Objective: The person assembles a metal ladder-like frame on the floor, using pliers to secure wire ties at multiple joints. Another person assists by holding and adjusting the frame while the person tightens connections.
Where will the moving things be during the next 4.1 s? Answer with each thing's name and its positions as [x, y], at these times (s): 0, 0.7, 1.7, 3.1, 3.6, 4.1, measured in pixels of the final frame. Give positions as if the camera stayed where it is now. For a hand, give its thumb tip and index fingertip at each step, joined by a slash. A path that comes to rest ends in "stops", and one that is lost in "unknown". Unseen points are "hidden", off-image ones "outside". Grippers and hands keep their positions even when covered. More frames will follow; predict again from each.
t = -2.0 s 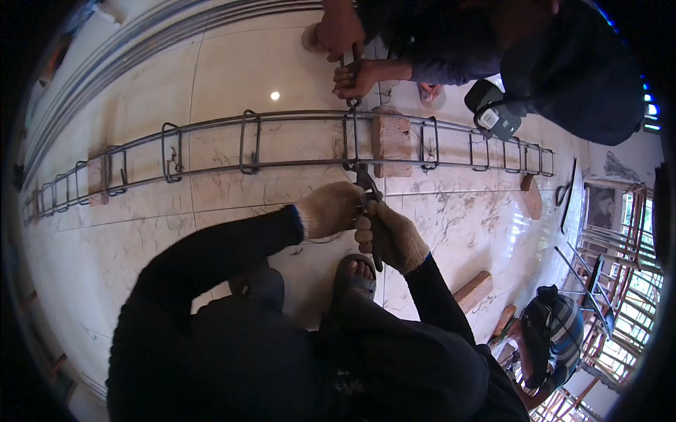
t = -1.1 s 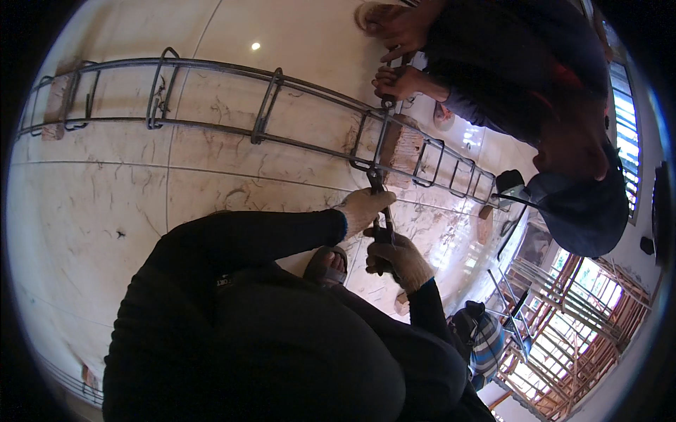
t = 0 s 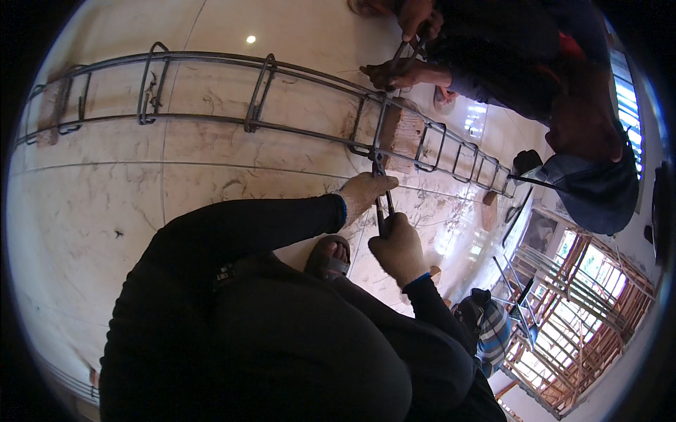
black steel pincer pliers: [383, 203] [387, 197] [401, 192] [398, 191] [389, 203] [399, 195]
left hand: [397, 180]/[389, 187] [399, 171]/[400, 182] [414, 166]/[405, 190] [400, 174]/[382, 184] [396, 172]/[402, 190] [410, 173]/[404, 192]
right hand: [378, 237]/[390, 222] [381, 225]/[382, 235] [407, 218]/[417, 215] [402, 218]/[413, 209] [385, 220]/[376, 229] [409, 221]/[389, 219]

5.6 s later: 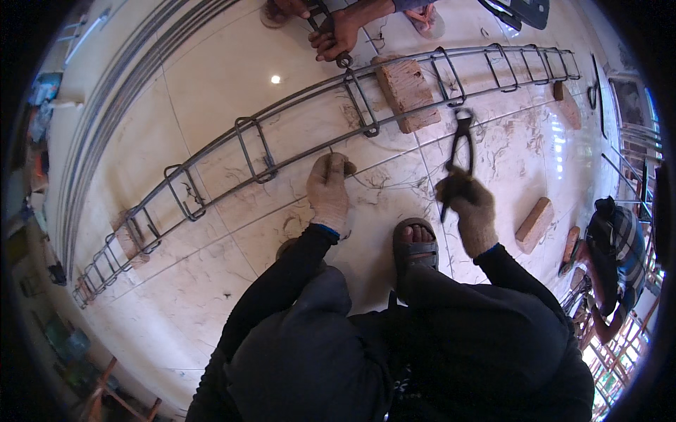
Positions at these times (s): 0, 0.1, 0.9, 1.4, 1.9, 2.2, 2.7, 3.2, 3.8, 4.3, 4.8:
black steel pincer pliers: [459, 158] [485, 154] [484, 171] stops
thin tie wire: [336, 167] [329, 169] [326, 203] [275, 252] [275, 271] [264, 264] [250, 259] [287, 226] [257, 238] [268, 218] [280, 192]
left hand: [337, 155]/[344, 160] [327, 156]/[336, 163] [294, 173]/[309, 178] [218, 247]/[225, 253] [203, 244]/[239, 263] [199, 237]/[230, 259] [177, 238]/[216, 252] [228, 193]/[256, 224] [198, 205]/[225, 225] [272, 216]/[288, 227] [288, 191]/[293, 195]
right hand: [452, 199]/[446, 173] [471, 185]/[473, 160] [371, 222]/[362, 199] [328, 221]/[319, 221] [324, 276]/[315, 274] [309, 258]/[300, 258] [301, 275]/[300, 278] [329, 234]/[327, 236] [304, 240]/[307, 244] [351, 209]/[353, 192] [309, 180]/[306, 172]

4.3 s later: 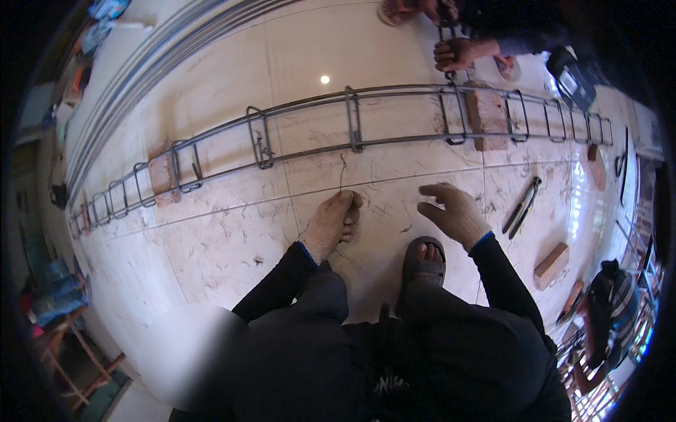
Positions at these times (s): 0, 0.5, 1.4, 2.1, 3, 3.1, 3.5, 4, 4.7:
thin tie wire: [341, 190] [351, 172] [383, 155] [367, 156] [361, 150] [358, 149] [360, 149] stops
left hand: [348, 189]/[358, 204] [359, 173]/[361, 179] [388, 157]/[391, 170] [371, 162]/[376, 174] [357, 163]/[358, 154] [356, 160]/[357, 154] [351, 142]/[351, 137] [354, 144]/[357, 139] [351, 145]/[357, 142]
right hand: [420, 204]/[422, 191] [398, 165]/[395, 157] [369, 130]/[370, 141] [365, 124]/[366, 126] [367, 138]/[367, 134] [367, 153]/[363, 147] [369, 170]/[365, 160] [364, 163]/[370, 139] [377, 152]/[377, 149]

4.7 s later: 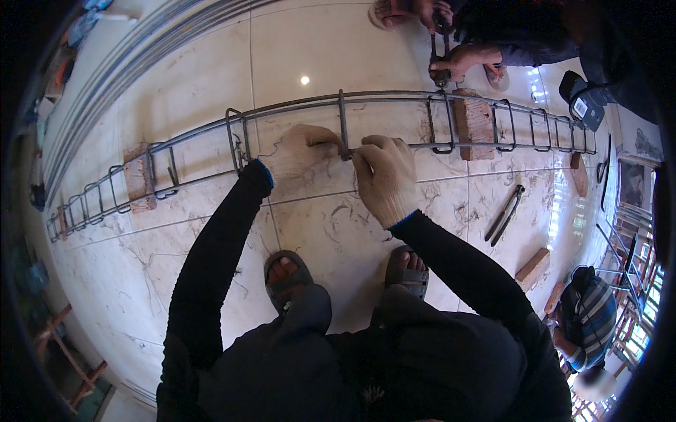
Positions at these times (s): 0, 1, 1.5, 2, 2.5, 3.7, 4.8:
thin tie wire: [348, 154] [337, 151] [317, 153] [307, 158] [350, 164] [337, 165] [345, 167]
left hand: [334, 152]/[339, 149] [337, 149]/[338, 141] [320, 139]/[319, 125] [338, 187]/[331, 163] [347, 181]/[341, 182] [337, 176]/[339, 175] [346, 186]/[338, 188]
right hand: [361, 161]/[361, 157] [343, 156]/[342, 136] [339, 150]/[338, 138] [343, 152]/[342, 149] [355, 160]/[366, 133] [345, 167]/[345, 158] [353, 160]/[354, 149]

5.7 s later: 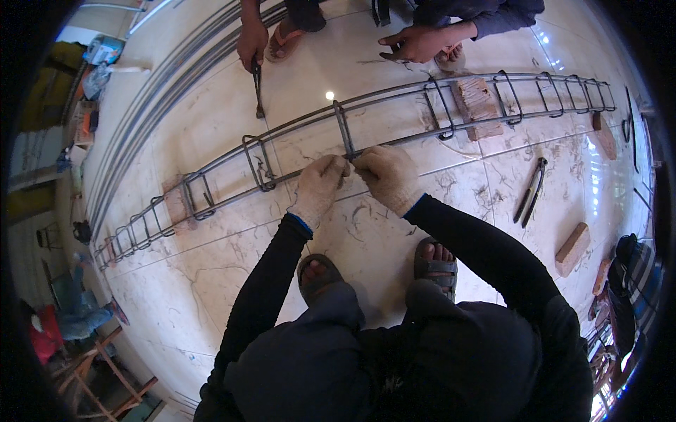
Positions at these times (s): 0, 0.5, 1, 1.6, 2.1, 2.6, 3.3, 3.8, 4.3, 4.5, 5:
thin tie wire: [350, 161] [351, 167] [365, 164] [364, 155] [359, 157] [359, 156] [360, 157] [361, 175] [368, 204] [365, 206] [351, 215]
left hand: [340, 158]/[344, 173] [361, 189]/[371, 199] [369, 160]/[382, 164] [354, 161]/[363, 170] [356, 165]/[358, 164] [354, 164]/[347, 161] [350, 162]/[355, 169] [357, 161]/[348, 166] [361, 174]/[364, 172] [358, 171]/[363, 175] [342, 165]/[352, 167]
right hand: [362, 171]/[358, 165] [348, 172]/[351, 191] [362, 158]/[371, 159] [386, 161]/[388, 164] [377, 140]/[379, 152] [379, 145]/[383, 156] [381, 150]/[386, 157] [364, 196]/[365, 195] [346, 171]/[344, 167] [360, 156]/[363, 155] [361, 171]/[355, 179]

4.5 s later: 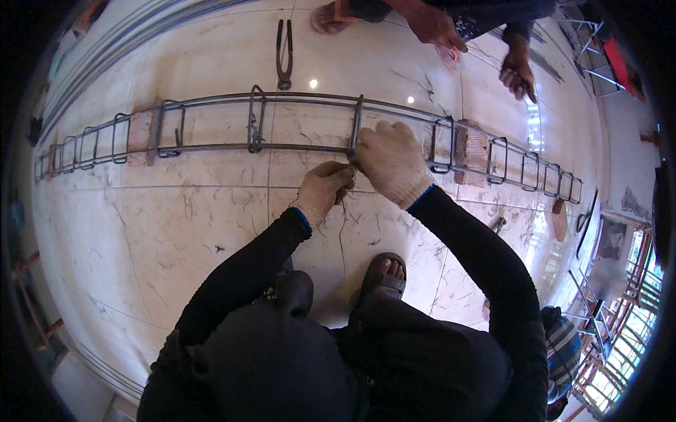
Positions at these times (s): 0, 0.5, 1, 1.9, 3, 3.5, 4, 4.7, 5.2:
black steel pincer pliers: [496, 228] [496, 228] [496, 228] [421, 210] [399, 193] [385, 202] [391, 207] [379, 202] [395, 204]
thin tie wire: [344, 206] [328, 209] [352, 165] [359, 164] [372, 199] [365, 191] hidden hidden hidden
left hand: [350, 170]/[351, 175] [341, 158]/[346, 164] [337, 155]/[352, 161] [358, 163]/[364, 170] [366, 177]/[359, 180] [357, 173]/[359, 178] [376, 163]/[388, 174] [386, 181]/[396, 192] [394, 180]/[400, 197]
right hand: [362, 157]/[364, 157] [355, 171]/[344, 176] [479, 229]/[492, 238] [423, 228]/[412, 214] [404, 210]/[393, 200] [377, 198]/[378, 206] [370, 227]/[382, 214] [377, 217]/[368, 232] [393, 232]/[406, 223]

